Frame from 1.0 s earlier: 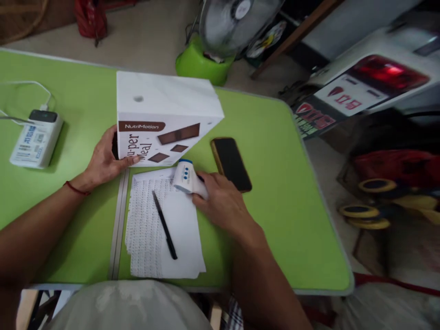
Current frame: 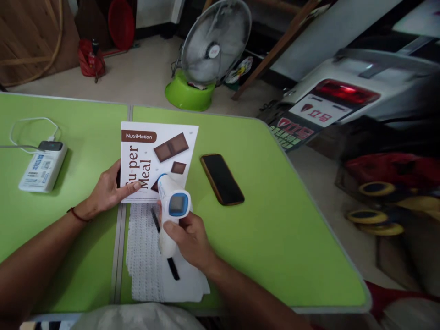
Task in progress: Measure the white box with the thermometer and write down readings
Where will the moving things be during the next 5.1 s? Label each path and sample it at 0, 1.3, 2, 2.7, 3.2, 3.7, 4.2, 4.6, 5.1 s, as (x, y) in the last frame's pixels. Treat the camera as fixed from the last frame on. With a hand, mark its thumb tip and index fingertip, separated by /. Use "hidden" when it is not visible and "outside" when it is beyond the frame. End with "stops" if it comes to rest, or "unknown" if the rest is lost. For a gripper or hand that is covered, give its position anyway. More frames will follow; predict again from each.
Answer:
white NutriMotion Super Meal box: (156, 159) (158, 158) (157, 157) (165, 148) (170, 141) stops
white and blue infrared thermometer: (171, 211) (170, 212) (170, 212) (192, 197) (196, 201) stops
black pen: (169, 258) (169, 258) (169, 258) (169, 258) (172, 232) (194, 222) stops
right hand: (160, 221)/(160, 220) (159, 220)/(158, 221) (159, 224)/(161, 219) (192, 206)/(195, 194) (170, 225)/(157, 218) (181, 209)/(167, 207) (169, 215)/(170, 218) (173, 214)/(175, 216) (172, 214)/(174, 216)

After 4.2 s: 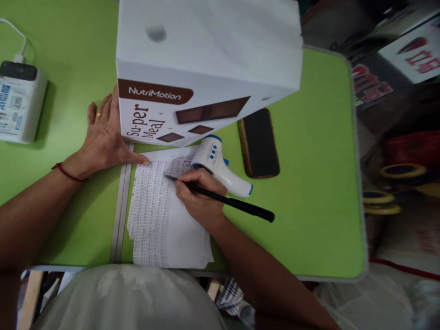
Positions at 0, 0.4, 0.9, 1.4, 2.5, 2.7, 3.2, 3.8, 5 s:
black pen: (219, 197) (225, 196) (222, 196) (223, 196) (229, 196) (225, 197) (225, 197) (227, 199) (230, 199)
right hand: (178, 181)/(179, 185) (184, 179)/(186, 183) (182, 179)/(184, 183) (185, 180)/(186, 183) (186, 180)/(189, 184) (184, 180)/(186, 185) (183, 182)/(185, 186) (185, 182)/(188, 187) (186, 183)/(190, 187)

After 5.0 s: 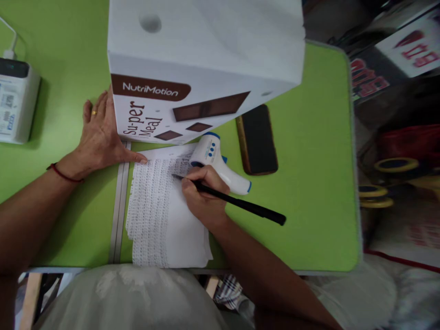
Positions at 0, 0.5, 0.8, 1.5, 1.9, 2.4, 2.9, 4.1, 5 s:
white NutriMotion Super Meal box: (197, 64) (197, 64) (197, 64) (197, 64) (197, 64) (197, 64) (197, 64) hidden (166, 103)
white and blue infrared thermometer: (219, 163) (219, 163) (219, 163) (219, 163) (219, 163) (219, 163) (219, 163) (219, 163) (254, 165)
black pen: (228, 198) (222, 198) (223, 198) (226, 198) (228, 200) (222, 201) (226, 200) (173, 205) (175, 217)
right hand: (184, 182)/(189, 186) (179, 182)/(183, 188) (180, 182)/(186, 188) (184, 182)/(188, 187) (182, 182)/(187, 188) (178, 185)/(184, 192) (180, 185)/(186, 190) (177, 186)/(158, 185) (225, 180)/(218, 163)

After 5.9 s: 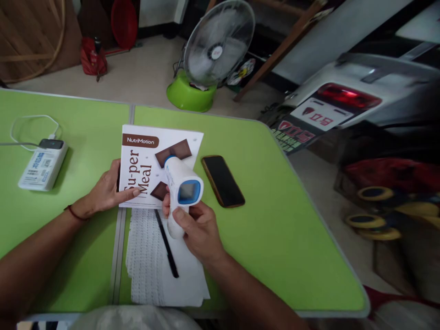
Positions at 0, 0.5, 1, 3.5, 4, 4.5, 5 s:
white NutriMotion Super Meal box: (158, 167) (159, 167) (161, 166) (166, 140) stops
white and blue infrared thermometer: (180, 193) (178, 194) (177, 195) (198, 198) stops
black pen: (166, 243) (166, 243) (166, 243) (202, 228) (200, 231) stops
left hand: (140, 191)/(131, 167) (140, 191)/(131, 165) (141, 190)/(133, 164) (144, 202)/(131, 153) unknown
right hand: (171, 208)/(164, 205) (168, 211)/(163, 204) (166, 213)/(163, 205) (169, 212)/(167, 214) stops

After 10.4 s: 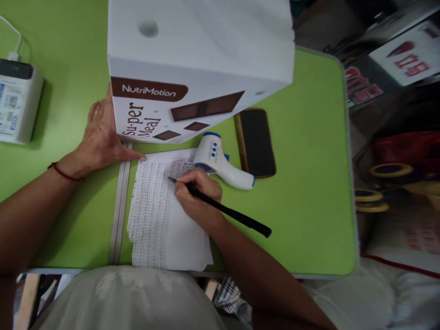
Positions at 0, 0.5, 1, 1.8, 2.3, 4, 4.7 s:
white NutriMotion Super Meal box: (192, 64) (192, 64) (183, 83) (171, 109) (175, 111) (180, 110) (176, 82)
white and blue infrared thermometer: (221, 162) (221, 162) (207, 156) (212, 174) (216, 165) (206, 166) (211, 158)
black pen: (219, 205) (201, 208) (164, 211) stops
right hand: (178, 183)/(179, 187) (175, 182)/(169, 184) (206, 171)/(205, 148) (187, 192)/(180, 192) (189, 178)/(180, 181) (179, 183)/(173, 174) (206, 170)/(207, 151)

